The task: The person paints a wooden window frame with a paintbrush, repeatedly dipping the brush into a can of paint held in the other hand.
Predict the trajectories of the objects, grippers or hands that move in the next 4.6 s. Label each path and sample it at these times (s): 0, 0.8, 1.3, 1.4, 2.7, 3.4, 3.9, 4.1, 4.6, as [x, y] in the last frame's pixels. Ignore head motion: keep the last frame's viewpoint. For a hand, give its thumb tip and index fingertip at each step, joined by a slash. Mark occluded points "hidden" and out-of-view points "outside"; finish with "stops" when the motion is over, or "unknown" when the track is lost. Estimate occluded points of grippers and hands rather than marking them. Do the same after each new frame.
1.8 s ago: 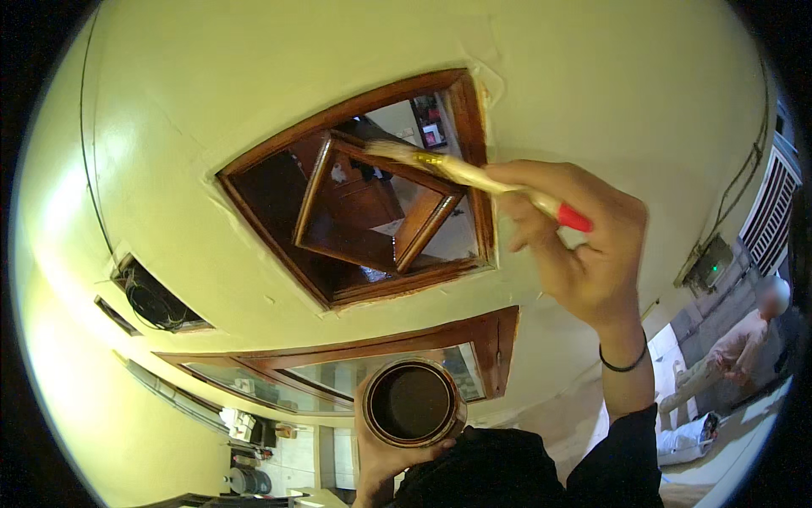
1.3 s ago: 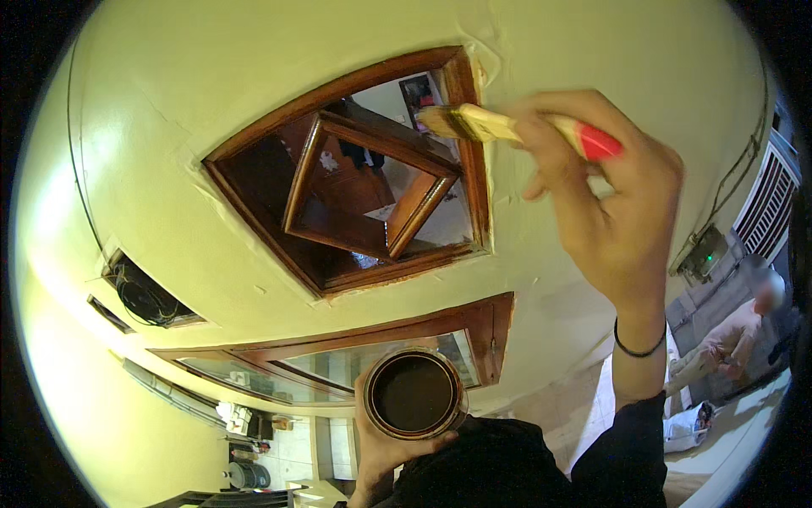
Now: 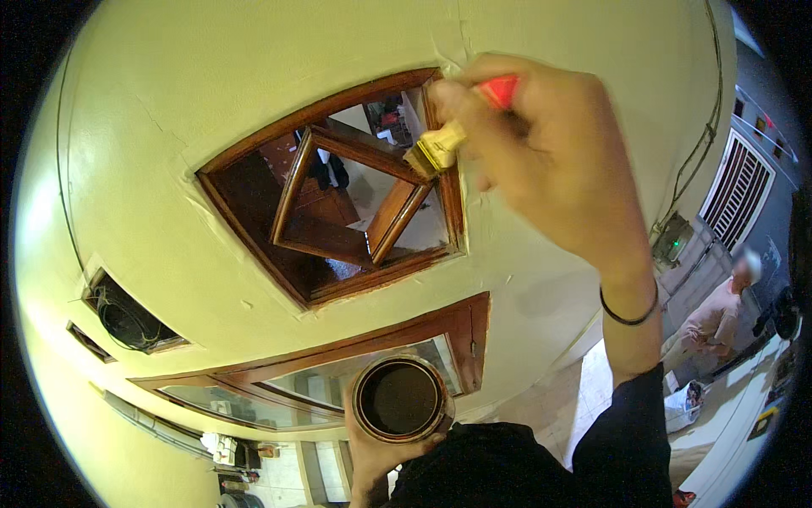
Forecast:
paintbrush with red-tipped wooden handle: [454, 133] [502, 161] [411, 101] [398, 119] [459, 121] [410, 129] [481, 161] [441, 165] [539, 253]
right hand: [446, 99]/[454, 117] [507, 151]/[500, 146] [392, 93]/[428, 107] [385, 106]/[422, 117] [468, 126]/[462, 118] [419, 157]/[413, 123] [491, 175]/[485, 152] [442, 188]/[441, 160] [608, 247]/[579, 244]

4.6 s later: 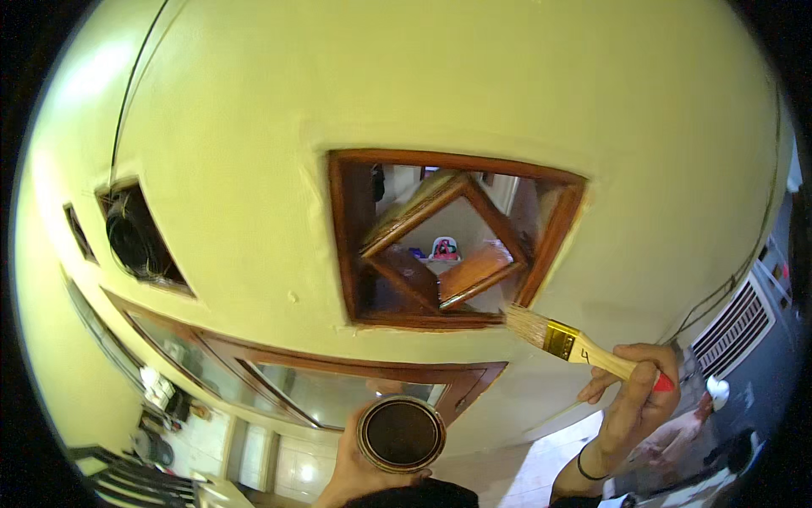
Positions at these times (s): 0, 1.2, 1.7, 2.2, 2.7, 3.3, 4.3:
paintbrush with red-tipped wooden handle: [591, 352] [435, 428] [430, 431] [473, 441] [532, 407] [374, 199] [355, 239]
open can of brown paint: [402, 433] [399, 436] [399, 438] [398, 441] [398, 432] [387, 439] [380, 441]
left hand: [429, 475]/[378, 399] [413, 475]/[379, 395] unknown
right hand: [644, 362]/[620, 353] [460, 422]/[478, 417] [429, 413]/[445, 418] [509, 432]/[509, 426] [579, 393]/[554, 392] [377, 202]/[380, 168] [365, 252]/[358, 226]

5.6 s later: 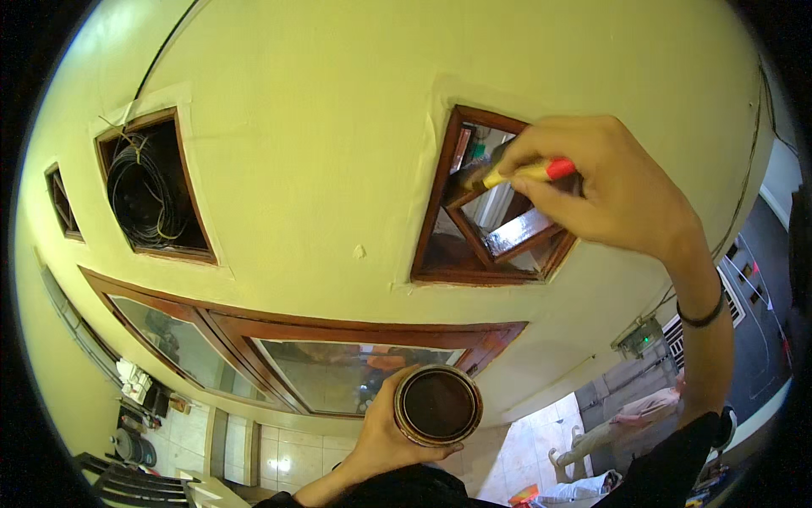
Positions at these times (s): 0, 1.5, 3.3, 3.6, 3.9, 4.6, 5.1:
paintbrush with red-tipped wooden handle: [510, 175] [555, 181] [535, 179] [508, 205] [484, 202] [570, 197] [535, 245]
open can of brown paint: [436, 405] [433, 409] [433, 405] [427, 407] [425, 409] [415, 410] [409, 408]
left hand: [459, 449]/[420, 370] [454, 445]/[419, 364] [452, 448]/[410, 366] [449, 449]/[406, 369] [447, 451]/[405, 370] [438, 454]/[398, 376] [436, 453]/[397, 374]
right hand: [529, 177]/[517, 165] [568, 212]/[557, 174] [537, 182]/[519, 155] [517, 217]/[506, 192] [500, 210]/[492, 187] [573, 228]/[570, 202] [542, 267]/[548, 243]

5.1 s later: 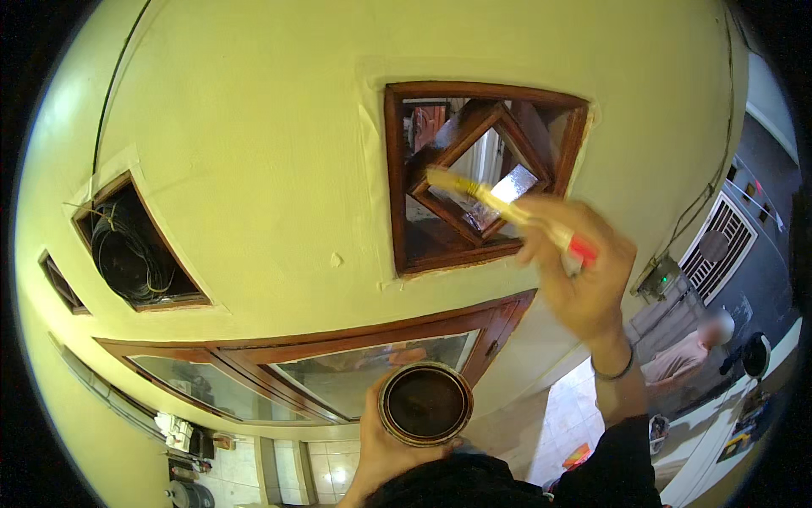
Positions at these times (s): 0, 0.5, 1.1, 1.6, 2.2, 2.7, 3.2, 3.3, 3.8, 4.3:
paintbrush with red-tipped wooden handle: [510, 211] [557, 208] [529, 211] [502, 225] [491, 204] [513, 214] [488, 197] [482, 218] [505, 230] [508, 196]
open can of brown paint: [425, 404] [433, 400] [406, 405] [376, 426] [402, 429] [421, 431] [406, 440] [412, 444] [425, 437] [422, 430]
left hand: [461, 444]/[407, 371] [465, 440]/[410, 370] [443, 444]/[382, 375] [417, 451]/[339, 398] [449, 449]/[361, 413] [471, 438]/[385, 409] [456, 454]/[366, 429] [461, 455]/[367, 433] [473, 447]/[385, 427] [472, 439]/[382, 418]
right hand: [524, 232]/[524, 205] [556, 241]/[571, 217] [545, 217]/[537, 207] [527, 232]/[499, 223] [519, 219]/[493, 206] [520, 232]/[523, 209] [508, 202]/[484, 198] [505, 212]/[482, 208] [517, 240]/[502, 223] [516, 215]/[508, 191]

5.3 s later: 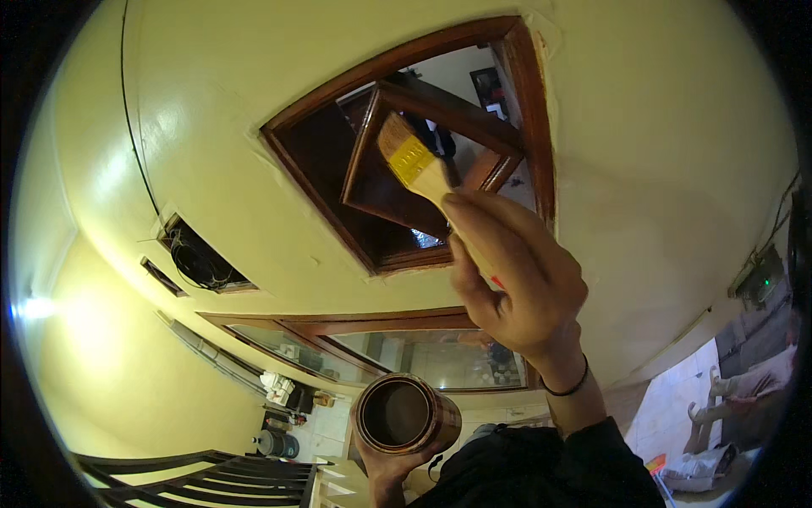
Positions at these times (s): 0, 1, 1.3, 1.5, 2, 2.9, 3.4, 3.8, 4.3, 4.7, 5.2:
paintbrush with red-tipped wooden handle: [440, 193] [469, 172] [466, 190] [430, 191] [440, 231] [456, 191] [481, 161] [316, 134] [311, 156] [315, 128] [468, 212]
open can of brown paint: [403, 414] [401, 422] [403, 424] [399, 428] [404, 423] [417, 420] [422, 407] [434, 402] [420, 402] stops
left hand: [443, 445]/[378, 390] [441, 454]/[374, 398] [441, 457]/[374, 401] [439, 457]/[372, 401] [443, 452]/[374, 398] [462, 448]/[391, 395] [454, 441]/[400, 381] [452, 446]/[414, 368] [436, 443]/[406, 367] [430, 447]/[403, 371] [426, 448]/[402, 371]
right hand: [454, 236]/[445, 198] [472, 207]/[473, 173] [467, 209]/[470, 180] [450, 204]/[447, 184] [459, 245]/[457, 218] [473, 197]/[463, 189] [543, 172]/[531, 150] [320, 126]/[307, 118] [318, 154]/[307, 145] [317, 126]/[314, 120] [467, 163]/[493, 178]

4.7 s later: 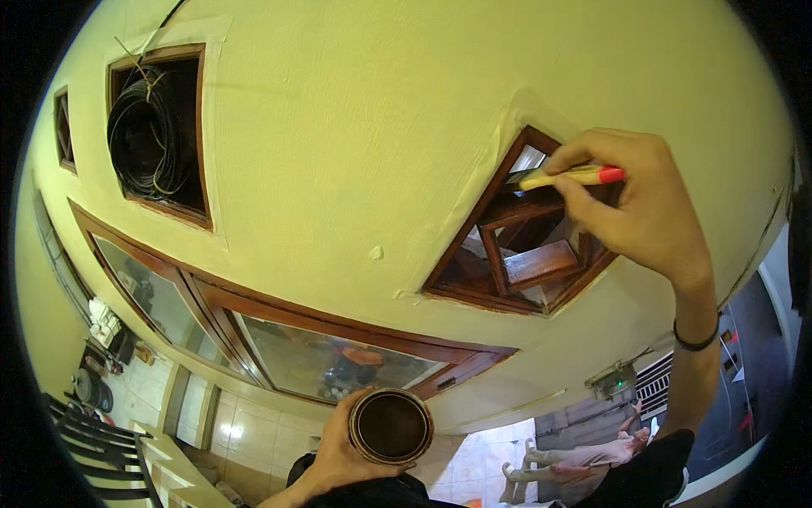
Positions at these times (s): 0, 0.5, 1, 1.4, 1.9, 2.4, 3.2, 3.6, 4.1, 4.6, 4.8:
paintbrush with red-tipped wooden handle: [561, 178] [596, 300] [573, 385] [590, 405] [613, 253] [624, 215] [579, 203] [577, 214] [545, 203] [563, 223] [577, 183]
open can of brown paint: [391, 427] [389, 426] [391, 429] [394, 432] [397, 436] [401, 438] [399, 441] [396, 439] [402, 438] [397, 437] [393, 433]
left hand: [408, 468]/[369, 389] [407, 470]/[370, 390] [408, 473]/[377, 392] [412, 475]/[381, 397] [409, 476]/[382, 401] [417, 478]/[387, 402] [416, 484]/[382, 404] [411, 481]/[377, 402] [414, 479]/[382, 401] [411, 475]/[381, 401] [410, 473]/[379, 399]
right hand: [572, 185]/[566, 173] [632, 288]/[619, 292] [606, 381]/[590, 380] [622, 413]/[605, 406] [625, 283]/[629, 257] [634, 224]/[625, 203] [583, 230]/[576, 197] [583, 234]/[576, 206] [570, 204]/[560, 186] [581, 216]/[568, 205] [590, 188]/[580, 175]

